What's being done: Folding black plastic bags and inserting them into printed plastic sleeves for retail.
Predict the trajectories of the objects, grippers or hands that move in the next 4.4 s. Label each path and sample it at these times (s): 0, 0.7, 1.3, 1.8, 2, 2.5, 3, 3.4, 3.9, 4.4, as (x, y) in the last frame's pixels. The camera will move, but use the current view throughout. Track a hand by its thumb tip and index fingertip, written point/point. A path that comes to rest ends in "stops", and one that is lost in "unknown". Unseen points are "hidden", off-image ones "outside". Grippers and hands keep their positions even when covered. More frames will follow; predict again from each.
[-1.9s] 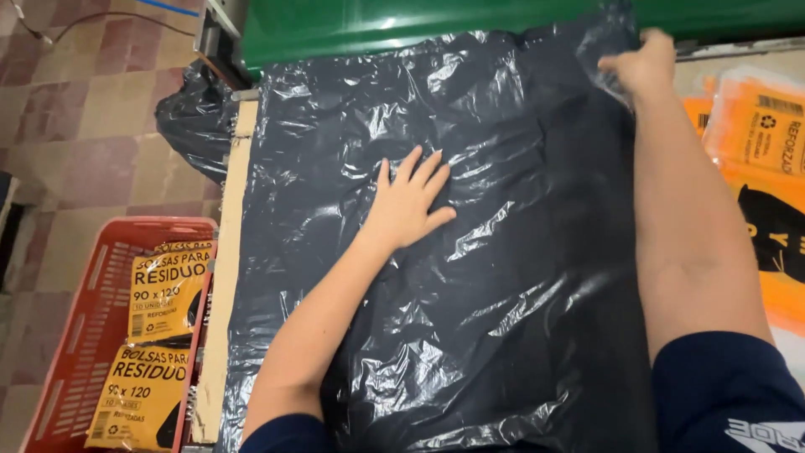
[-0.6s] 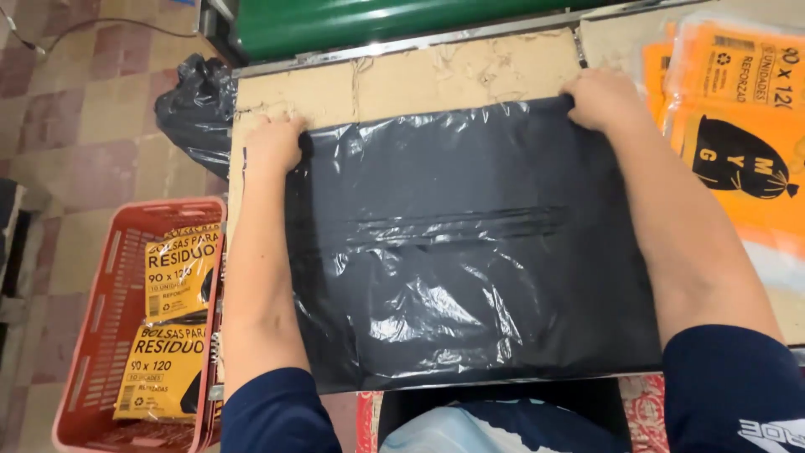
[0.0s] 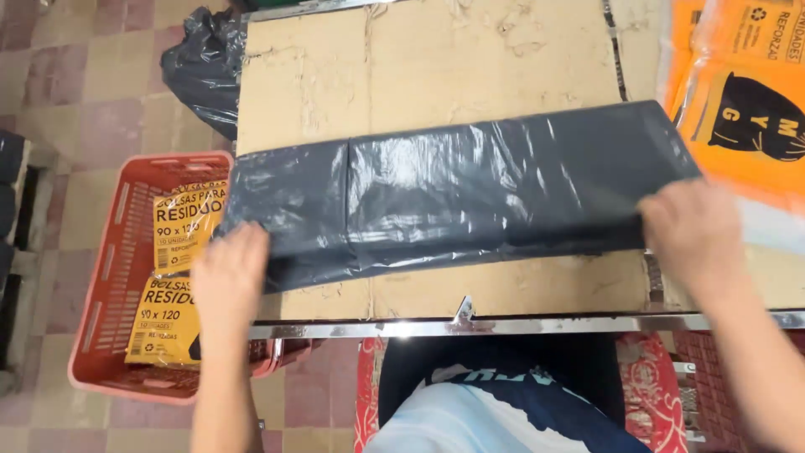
stack of black plastic bags: (453, 195) (456, 201) (465, 201) (481, 287) (515, 230) (564, 231) (631, 266) (586, 290) (593, 285) (558, 281)
orange printed plastic sleeve: (752, 88) (752, 88) (752, 88) (752, 88) (752, 88) (752, 88) (752, 88) (752, 88) (796, 98) (665, 44)
left hand: (244, 251)/(256, 227) (434, 196)/(410, 147) (328, 293)/(325, 262) (426, 308)/(429, 303) (424, 208)/(448, 232) (467, 196)/(443, 205) (612, 189)/(614, 175) (741, 180)/(729, 180) (764, 129)/(755, 138) (604, 75)/(588, 79)
right hand: (663, 216)/(662, 222) (464, 175)/(484, 132) (432, 262)/(431, 211) (414, 354)/(413, 333) (524, 291)/(505, 291) (567, 337)/(555, 330) (709, 244)/(771, 174) (651, 275)/(640, 280) (642, 287)/(625, 285) (637, 286)/(622, 279)

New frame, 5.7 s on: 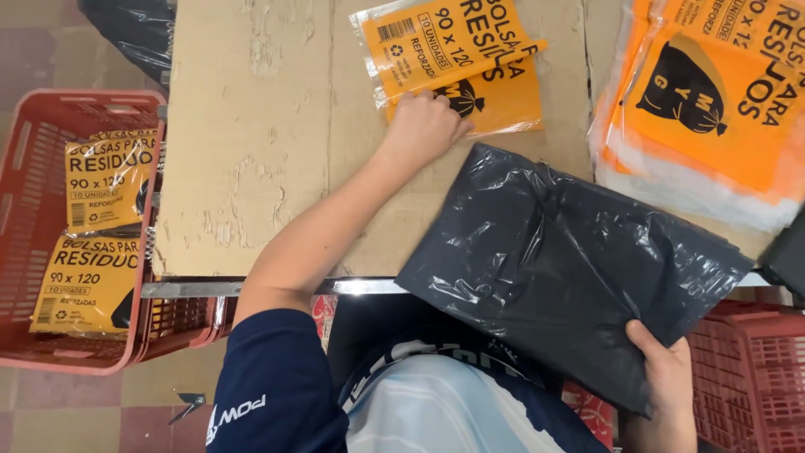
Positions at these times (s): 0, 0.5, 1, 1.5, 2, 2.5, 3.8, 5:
stack of black plastic bags: (572, 264) (571, 249) (453, 217) (443, 217) (454, 260) (460, 284) hidden hidden
orange printed plastic sleeve: (453, 65) (455, 60) (400, 57) (391, 54) (430, 114) (442, 161) (194, 163) (63, 282)
left hand: (469, 128)/(438, 128) (436, 138)/(439, 128) (328, 144)/(330, 135) (342, 154)/(335, 143) (366, 235)/(375, 212) (374, 278)/(384, 255) (172, 217)/(187, 203) (108, 323)/(93, 321)
right hand: (630, 317)/(637, 298) (629, 301)/(630, 285) (522, 332)/(488, 337) (491, 108)/(492, 110) (535, 213)/(538, 218) (546, 254)/(546, 256) (315, 212)/(309, 168) (339, 173)/(327, 157)

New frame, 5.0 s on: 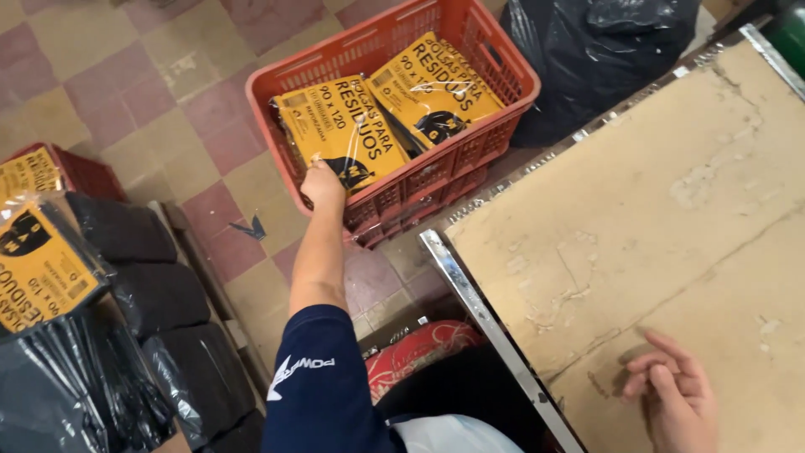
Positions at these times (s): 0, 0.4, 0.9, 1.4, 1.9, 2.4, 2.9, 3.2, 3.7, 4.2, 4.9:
left hand: (323, 182)/(316, 168) (356, 196)/(346, 191) (556, 152)/(553, 149) outside outside outside outside outside outside outside outside
right hand: (656, 370)/(651, 336) (627, 374)/(613, 357) outside outside outside outside outside outside outside outside outside

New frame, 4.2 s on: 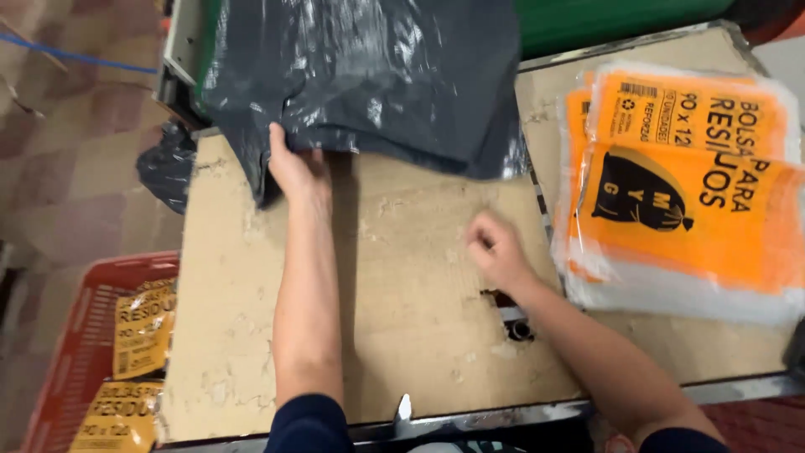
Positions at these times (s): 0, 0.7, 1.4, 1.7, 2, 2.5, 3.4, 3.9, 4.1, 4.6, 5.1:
stack of black plastic bags: (365, 82) (344, 391) (373, 212) (352, 229) (357, 240) (359, 298) (388, 260) (389, 261) (400, 289) (392, 301) (402, 304)
left hand: (273, 112)/(283, 121) (7, 428)/(20, 390) (190, 255)/(148, 236) (186, 334)/(182, 348) (184, 320)/(180, 335) (180, 430)/(156, 451) (384, 221)/(369, 186) (374, 209)/(357, 178) (344, 215)/(330, 220) (178, 255)/(181, 239) (338, 227)/(321, 193)
right hand: (476, 238)/(476, 238) (564, 344)/(544, 348) (548, 203)/(583, 173) (559, 296)/(579, 262) (569, 286)/(585, 264) (633, 389)/(645, 349) (500, 110)/(531, 96) unknown

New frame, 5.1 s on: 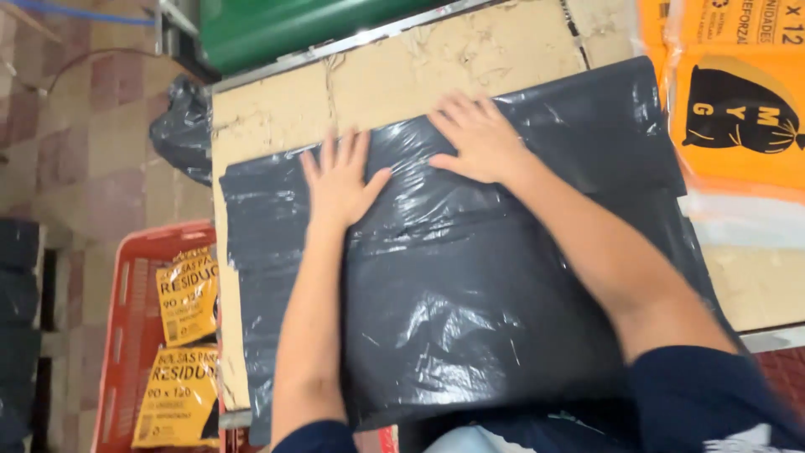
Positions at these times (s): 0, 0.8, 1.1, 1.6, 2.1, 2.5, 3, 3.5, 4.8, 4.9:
stack of black plastic bags: (459, 245) (435, 191) (446, 232) (463, 244) (459, 230) (452, 242) (453, 278) (518, 267) (562, 315) (567, 309)
orange printed plastic sleeve: (742, 94) (742, 94) (742, 94) (742, 94) (742, 94) (742, 94) (742, 94) (742, 94) (742, 94) outside
left hand: (384, 167)/(361, 130) (171, 175)/(152, 177) (239, 329)/(241, 321) (390, 245)/(384, 224) (359, 237)/(332, 198) (265, 316)/(229, 278) (341, 425)/(328, 424) (391, 257)/(404, 288) (685, 182)/(695, 176) (694, 181)/(723, 163)
right hand: (434, 159)/(433, 113) (643, 29)/(658, 42) (649, 240)/(643, 268) (448, 256)/(451, 228) (489, 201)/(508, 151) (555, 203)/(580, 163) (388, 396)/(375, 341) (525, 333)/(491, 328) (611, 270)/(607, 270) (613, 273)/(609, 275)

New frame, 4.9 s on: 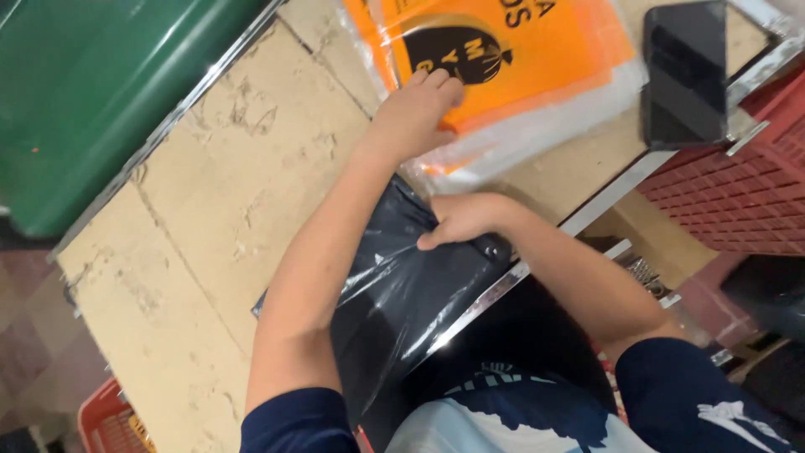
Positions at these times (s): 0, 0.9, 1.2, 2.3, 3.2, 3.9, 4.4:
stack of black plastic bags: (402, 296) (375, 298) (383, 287) (412, 267) (340, 343) (416, 415) (293, 363)
orange printed plastic sleeve: (497, 53) (359, 34) (194, 164) (200, 282) (194, 311) (301, 348) (154, 419)
left hand: (443, 134)/(449, 110) (240, 35)/(244, 48) (186, 259)/(184, 255) (262, 315)/(257, 313) (251, 383)/(227, 359) outside/(353, 452) outside
right hand: (419, 247)/(427, 245) (419, 246)/(415, 233) (417, 241)/(410, 223) (472, 280)/(474, 254) (320, 233)/(335, 238) (472, 354)/(481, 362) (331, 331)/(339, 341)

